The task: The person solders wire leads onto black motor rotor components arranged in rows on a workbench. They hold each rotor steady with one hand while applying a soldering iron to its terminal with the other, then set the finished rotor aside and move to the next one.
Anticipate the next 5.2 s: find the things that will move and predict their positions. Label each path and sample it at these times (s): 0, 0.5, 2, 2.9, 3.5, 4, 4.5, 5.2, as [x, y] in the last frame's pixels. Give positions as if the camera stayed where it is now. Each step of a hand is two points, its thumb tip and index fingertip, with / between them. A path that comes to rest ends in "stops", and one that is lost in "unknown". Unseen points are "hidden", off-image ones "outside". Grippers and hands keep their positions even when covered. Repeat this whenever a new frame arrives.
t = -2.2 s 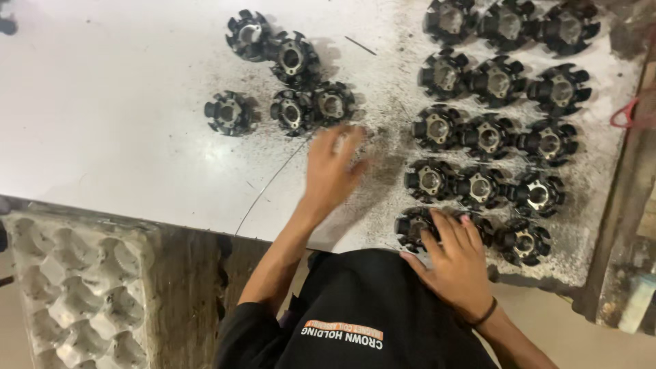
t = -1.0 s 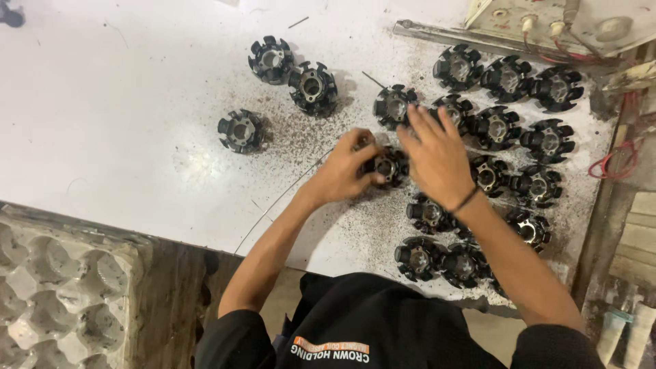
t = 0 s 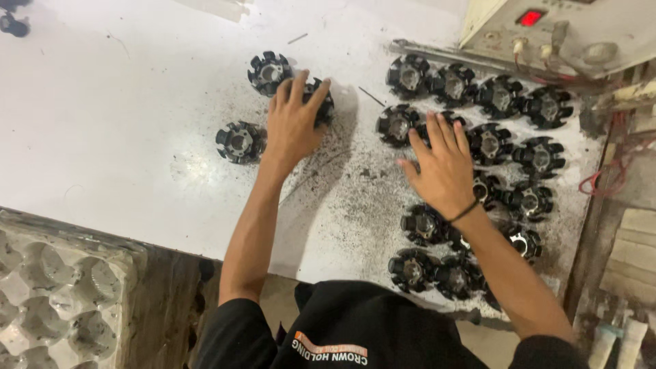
black rotor with metal hub: [270, 74] [270, 74] [270, 74] [270, 74] [270, 74] [270, 74] [292, 87] [327, 125]
black rotor with metal hub: [314, 101] [314, 109] [383, 209] [379, 216] stops
black rotor with metal hub: [240, 142] [240, 142] [331, 216] [367, 261] stops
black rotor with metal hub: hidden [381, 170] [394, 164] [394, 164] [393, 171] [390, 176] stops
thin solder wire: [276, 212] [276, 212] [276, 212] [276, 212] [276, 212] [276, 212] [276, 212] [233, 239]
left hand: [326, 127]/[326, 77] [380, 169]/[369, 136] [336, 198]/[317, 202] [365, 287]/[372, 251] [387, 183]/[389, 165] [445, 122]/[444, 69] [278, 104]/[290, 83] [282, 185]/[283, 179]
right hand: [398, 161]/[411, 131] [400, 163]/[397, 140] [380, 236]/[386, 213] [386, 241]/[386, 220] [404, 139]/[404, 126] [456, 110]/[475, 75] [359, 120]/[357, 86] [336, 155]/[340, 135]

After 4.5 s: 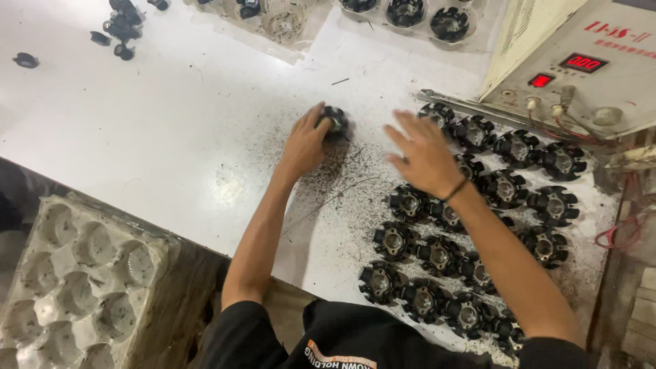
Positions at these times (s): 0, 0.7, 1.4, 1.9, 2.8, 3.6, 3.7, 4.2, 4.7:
black rotor with metal hub: [331, 124] [357, 158] [371, 187] stops
thin solder wire: [323, 203] [249, 243] [528, 329] outside outside outside outside outside outside
left hand: [316, 137]/[329, 121] [308, 206]/[310, 201] [405, 313]/[406, 310] outside outside outside outside outside outside
right hand: [385, 157]/[386, 129] [361, 186]/[367, 169] [433, 313]/[427, 303] outside outside outside outside outside outside

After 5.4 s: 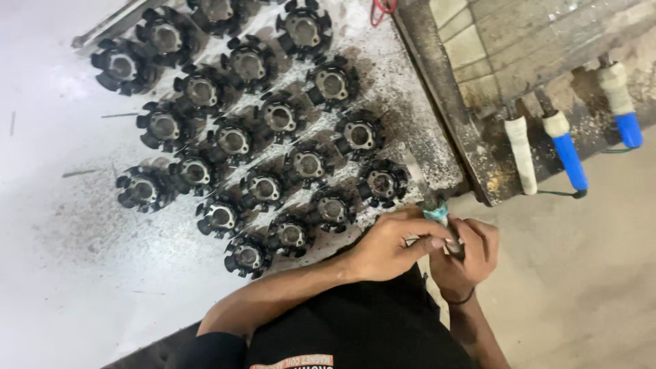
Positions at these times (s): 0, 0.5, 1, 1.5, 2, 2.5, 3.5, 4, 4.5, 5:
thin solder wire: [445, 246] [408, 225] [376, 206] [382, 207] [356, 158] [350, 140] [340, 104] [302, 171] [263, 237] [277, 221]
white soldering iron with teal collar: [443, 225] [447, 218] [455, 248] [439, 238] [452, 194] [412, 177] [402, 118] [379, 98] [396, 51] [382, 47]
left hand: [440, 237]/[449, 233] [375, 220]/[389, 207] [362, 218]/[369, 204] [369, 218]/[377, 200] [336, 179]/[349, 151] [356, 177]/[359, 163] [324, 119]/[330, 109] [319, 121]/[322, 102] [274, 26]/[281, 13] [297, 61]/[301, 55]
right hand: [437, 231]/[454, 223] [475, 236]/[451, 200] [456, 254]/[459, 236] [448, 246]/[453, 224] [466, 205]/[481, 182] [429, 188]/[436, 167] [419, 122]/[418, 103] [392, 103]/[395, 84] [399, 50]/[397, 39] [388, 54]/[386, 39]

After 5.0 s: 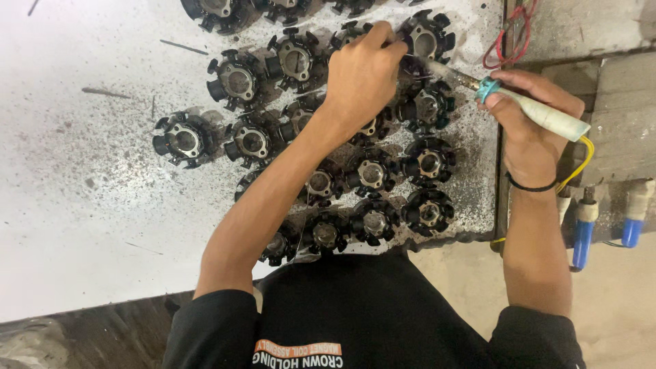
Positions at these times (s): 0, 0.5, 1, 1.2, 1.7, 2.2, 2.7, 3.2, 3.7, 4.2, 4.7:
thin solder wire: [305, 210] [303, 227] [300, 173] [300, 180] [304, 189] [283, 176] [292, 181] [301, 163] [288, 203] [290, 203] [294, 200]
white soldering iron with teal collar: [516, 101] [518, 64] [526, 20] [517, 16] outside [499, 20] [459, 8] outside [460, 95] [450, 92] [448, 71]
left hand: [387, 62]/[395, 58] [401, 55]/[413, 47] outside outside outside outside [328, 8]/outside outside [330, 71]/[338, 62] [330, 79]/[337, 64] [338, 68]/[345, 61]
right hand: [494, 100]/[497, 85] [492, 65]/[494, 52] [508, 14]/outside [497, 8]/outside outside [477, 12]/outside [433, 0]/outside outside [438, 89]/[438, 70] [425, 85]/[430, 66] [418, 73]/[421, 52]

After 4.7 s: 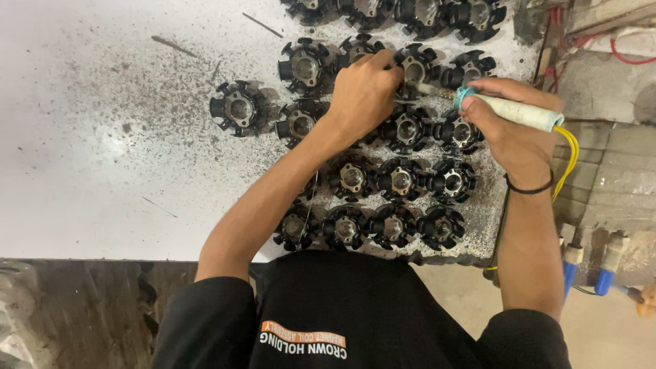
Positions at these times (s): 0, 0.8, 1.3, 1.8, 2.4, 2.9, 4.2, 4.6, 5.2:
thin solder wire: [314, 195] hidden hidden hidden hidden hidden hidden hidden [262, 261]
white soldering iron with teal collar: [492, 106] [476, 197] [468, 189] [467, 243] [465, 260] [464, 252] [468, 313] [418, 317] [402, 322]
left hand: [385, 84]/[393, 79] [369, 145]/[382, 136] [378, 154]/[388, 142] [362, 181]/[378, 166] [371, 205]/[383, 193] [379, 205]/[393, 190] [350, 250]/[370, 237] [311, 254]/[330, 238] [328, 260]/[340, 244]
right hand: [467, 102]/[471, 85] [461, 189]/[466, 173] [449, 177]/[458, 163] [456, 233]/[456, 215] [454, 253]/[458, 234] [446, 241]/[457, 227] [455, 302]/[457, 287] [404, 310]/[409, 291] [383, 306]/[394, 289]

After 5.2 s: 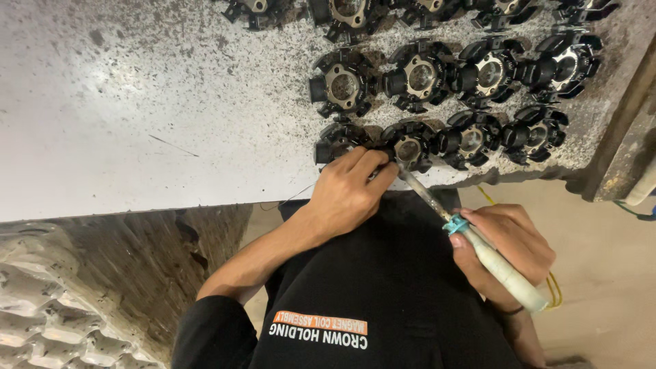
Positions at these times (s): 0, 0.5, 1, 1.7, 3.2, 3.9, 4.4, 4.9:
thin solder wire: [299, 193] hidden hidden hidden [286, 158] [298, 170] [292, 152] hidden
white soldering iron with teal collar: [480, 249] [520, 183] [518, 167] [569, 96] outside outside outside outside
left hand: [376, 185]/[392, 165] [371, 111]/[393, 86] [386, 122]/[400, 101] outside outside outside outside unknown
right hand: [454, 233]/[467, 213] [502, 178]/[503, 155] [487, 156]/[503, 129] [538, 88]/[553, 59] outside outside outside outside

